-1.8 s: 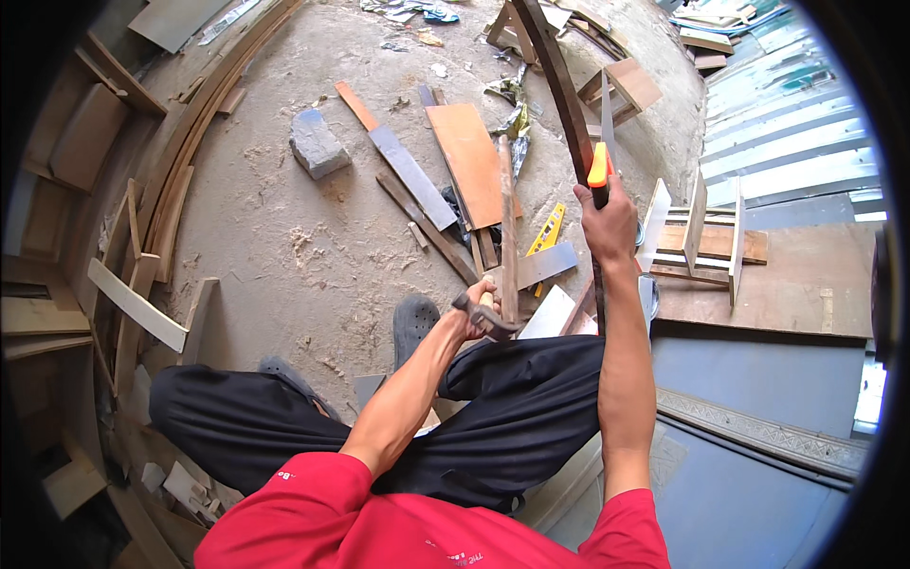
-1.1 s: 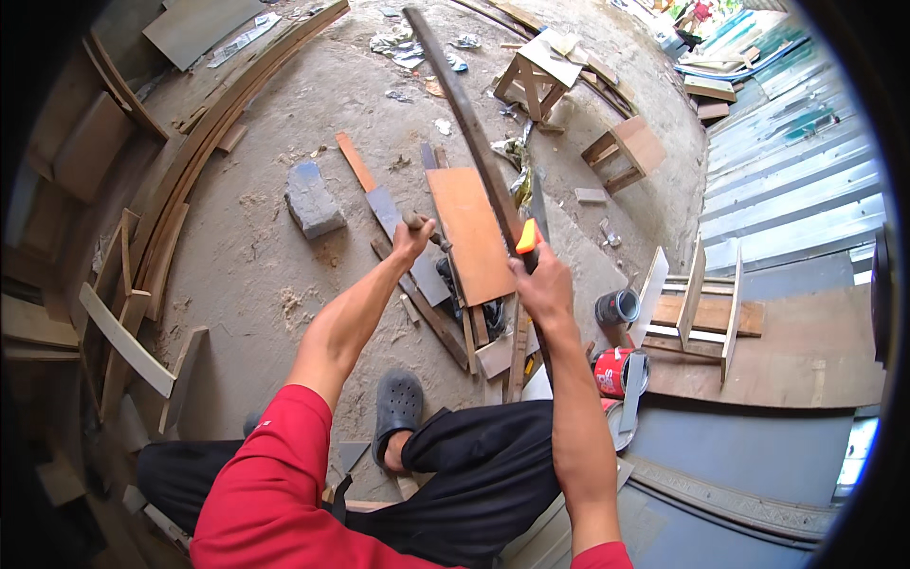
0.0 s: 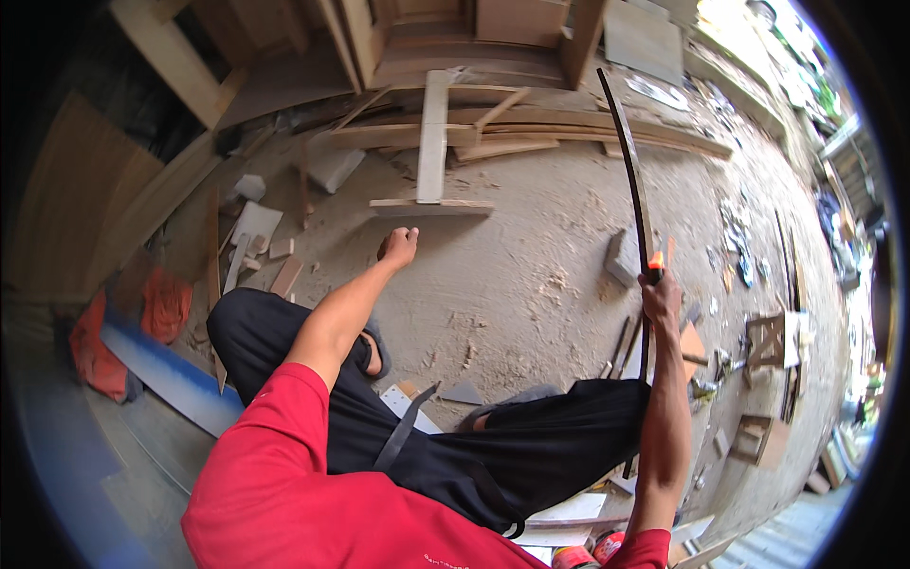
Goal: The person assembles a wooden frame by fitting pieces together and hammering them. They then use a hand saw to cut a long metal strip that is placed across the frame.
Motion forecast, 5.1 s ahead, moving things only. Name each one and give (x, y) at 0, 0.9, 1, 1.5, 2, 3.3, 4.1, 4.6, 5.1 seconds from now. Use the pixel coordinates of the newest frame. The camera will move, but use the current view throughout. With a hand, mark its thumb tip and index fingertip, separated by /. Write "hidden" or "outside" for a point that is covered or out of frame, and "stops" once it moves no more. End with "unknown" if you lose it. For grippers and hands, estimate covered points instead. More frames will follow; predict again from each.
hand saw with orange handle: (655, 257) (595, 207) (590, 199) (587, 226) (583, 235) (587, 234) (537, 226) (543, 238) (538, 227)
long dark narrow strip: (644, 242) (582, 154) (576, 144) (563, 168) (562, 188) (564, 165) (485, 180) (493, 215) (475, 244)
flat pale concrete slab: (334, 165) (334, 165) (334, 165) (334, 165) (322, 181) (330, 202) (333, 256) (350, 263) (419, 281)
short thin wooden stick: (304, 185) (307, 175) (296, 178) (283, 208) stops
left hand: (415, 232)/(412, 242) (334, 197)/(325, 171) (324, 203)/(320, 176) (355, 168)/(321, 165) (348, 196)/(330, 174) (329, 200)/(297, 194) (329, 266)/(295, 265) (339, 282)/(305, 272) (404, 297)/(372, 269)
right hand: (642, 277)/(655, 273) (593, 239)/(601, 234) (590, 234)/(597, 230) (579, 253)/(587, 248) (574, 263)/(586, 260) (581, 267)/(590, 259) (538, 268)/(548, 256) (548, 292)/(557, 280) (555, 297)/(554, 287)

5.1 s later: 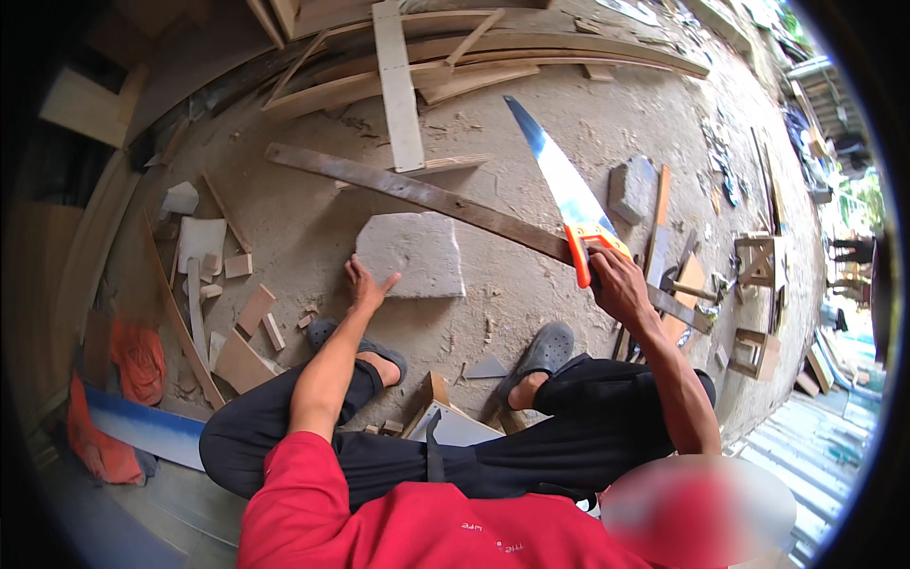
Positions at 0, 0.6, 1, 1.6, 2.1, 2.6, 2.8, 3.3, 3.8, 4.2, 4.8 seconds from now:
hand saw with orange handle: (566, 192) (601, 206) (556, 237) (639, 289) (665, 301) (634, 318) (631, 318) (684, 231) (652, 224) (647, 236) (628, 237)
long dark narrow strip: (491, 219) (522, 293) (557, 336) (551, 311) (543, 294) (523, 273) (518, 277) (485, 298) (596, 375) (669, 432) (693, 419)
flat pale concrete slab: (411, 255) (473, 257) stops
left hand: (400, 278)/(353, 253) (442, 214)/(447, 216) (454, 272)/(458, 260) (476, 250)/(471, 248) (453, 247)/(444, 250) (425, 217)/(417, 215) (427, 216)/(420, 211) (452, 201)/(447, 194) (478, 209)/(469, 200) (475, 199)/(466, 199) (472, 215)/(472, 212)
right hand: (595, 274)/(594, 263) (617, 304)/(616, 298) (564, 306)/(559, 298) (605, 341)/(607, 340) (617, 314)/(628, 321) (588, 318)/(602, 322) (586, 321)/(601, 323) (631, 258)/(644, 264) (597, 295)/(626, 283) (597, 331)/(632, 300) (618, 309)/(636, 293)

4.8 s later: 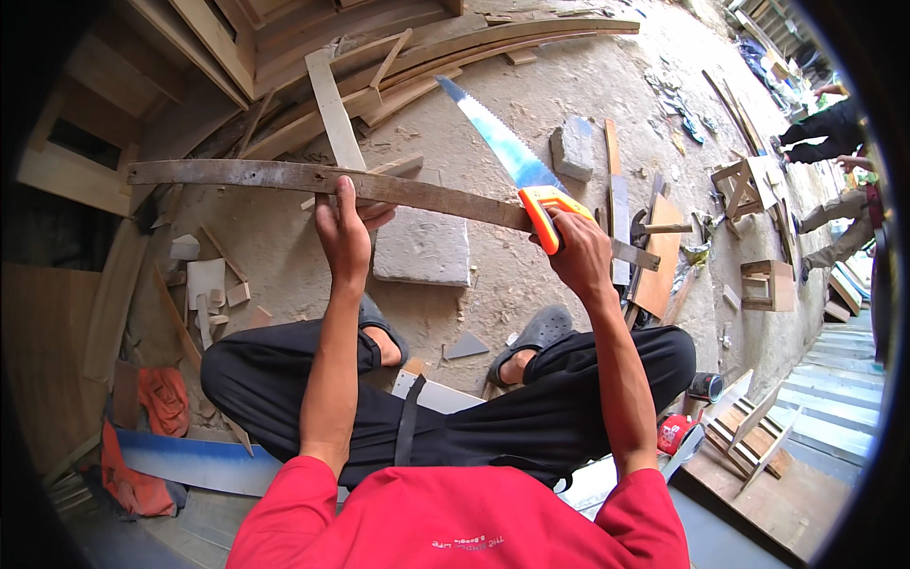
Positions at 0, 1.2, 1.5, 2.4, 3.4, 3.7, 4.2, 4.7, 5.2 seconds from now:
hand saw with orange handle: (520, 165) (639, 167) (642, 182) (591, 211) (629, 224) (626, 212) (642, 207) (601, 209) (511, 190)
long dark narrow strip: (412, 193) (475, 239) (481, 180) (496, 186) (581, 159) (581, 159) (581, 159) (581, 159) (473, 217)
blue-stained concrete block: (572, 148) (572, 148) (572, 148) (572, 148) (572, 148) (571, 152) (564, 193) stops
left hand: (348, 176)/(362, 180) (460, 255)/(435, 239) (459, 253)/(438, 234) (481, 231)/(478, 213) (594, 160)/(567, 125) (587, 173)/(564, 134) (564, 225)/(537, 196) (450, 307)/(470, 263) (443, 297)/(451, 252)
right hand: (537, 235)/(550, 215) (624, 214)/(639, 207) (628, 225)/(642, 220) (577, 238)/(590, 237) (609, 245)/(621, 248) (608, 235)/(616, 244) (622, 230)/(629, 245) (560, 255)/(577, 244) (523, 239)/(523, 236)

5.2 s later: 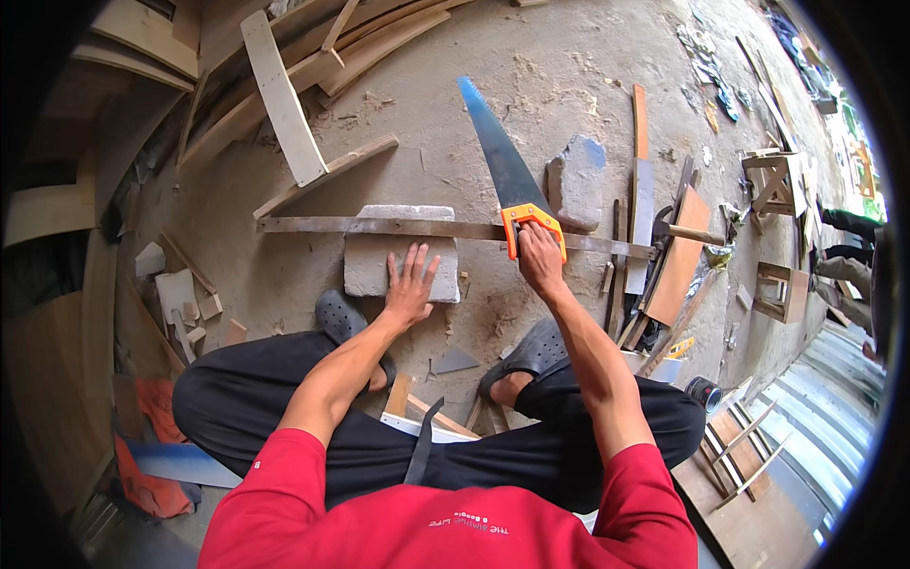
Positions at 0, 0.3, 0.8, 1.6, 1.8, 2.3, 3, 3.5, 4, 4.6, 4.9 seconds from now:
hand saw with orange handle: (512, 178) (511, 172) (519, 175) (551, 247) (534, 254) (523, 276) (484, 271) stops
long dark narrow strip: (462, 230) (467, 222) (467, 229) (477, 230) (477, 230) (477, 230) (491, 220) stops
flat pale concrete slab: (401, 253) (407, 245) (410, 245) (416, 239) stops
left hand: (429, 304)/(437, 257) (455, 289)/(448, 248) (434, 256)/(432, 228) (413, 271)/(405, 274) (433, 279)/(421, 273) (464, 241)/(448, 220) (464, 228)/(452, 212) stops
right hand: (525, 242)/(525, 237) (535, 230)/(535, 227) (550, 217)/(547, 213) (546, 292)/(553, 289) (534, 296)/(541, 309) (524, 334)/(525, 342) (492, 345)/(501, 349) (495, 345)/(501, 347) stops

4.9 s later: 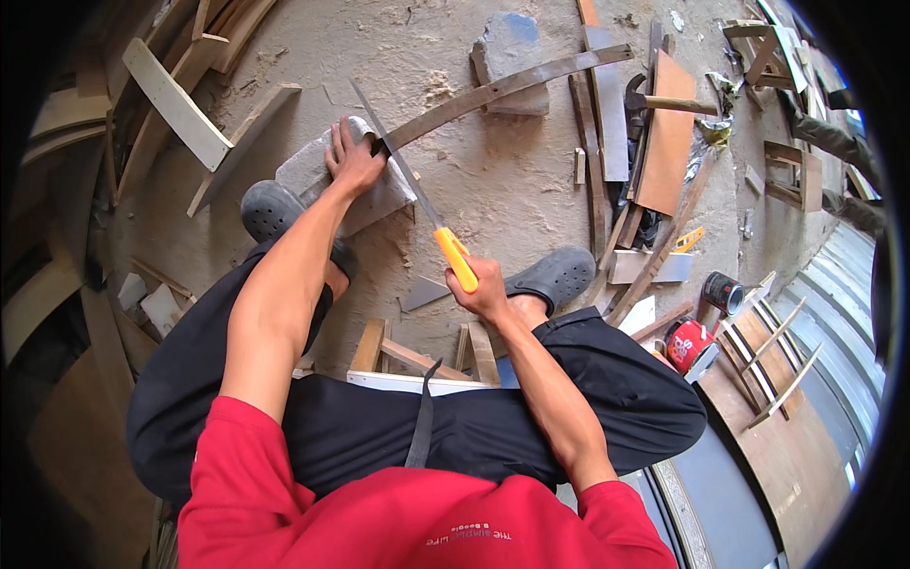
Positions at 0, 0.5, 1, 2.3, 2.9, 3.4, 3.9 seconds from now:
hand saw with orange handle: (422, 196) (411, 181) (425, 203) (434, 212) (431, 232) (433, 234) (435, 227)
right hand: (448, 271)/(453, 268) (444, 262)/(447, 258) (449, 282)/(455, 279) (467, 282)/(480, 291) (450, 298)/(458, 297) stops

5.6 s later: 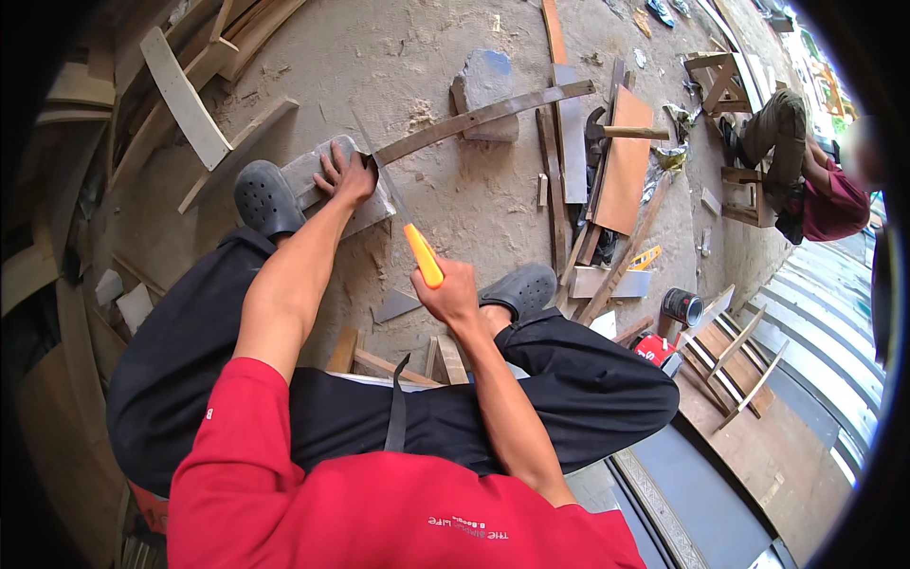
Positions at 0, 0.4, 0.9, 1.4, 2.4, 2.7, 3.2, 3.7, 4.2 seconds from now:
hand saw with orange handle: (402, 211) (405, 221) (406, 223) (407, 227) (404, 215) (402, 215) (405, 226) (392, 196) (406, 229)
right hand: (418, 270)/(426, 272) (421, 284)/(428, 287) (424, 281)/(430, 283) (424, 286)/(433, 290) (421, 276)/(431, 281) (414, 283)/(421, 279) (416, 294)/(423, 289) (402, 262)/(406, 251) (414, 291)/(420, 283)

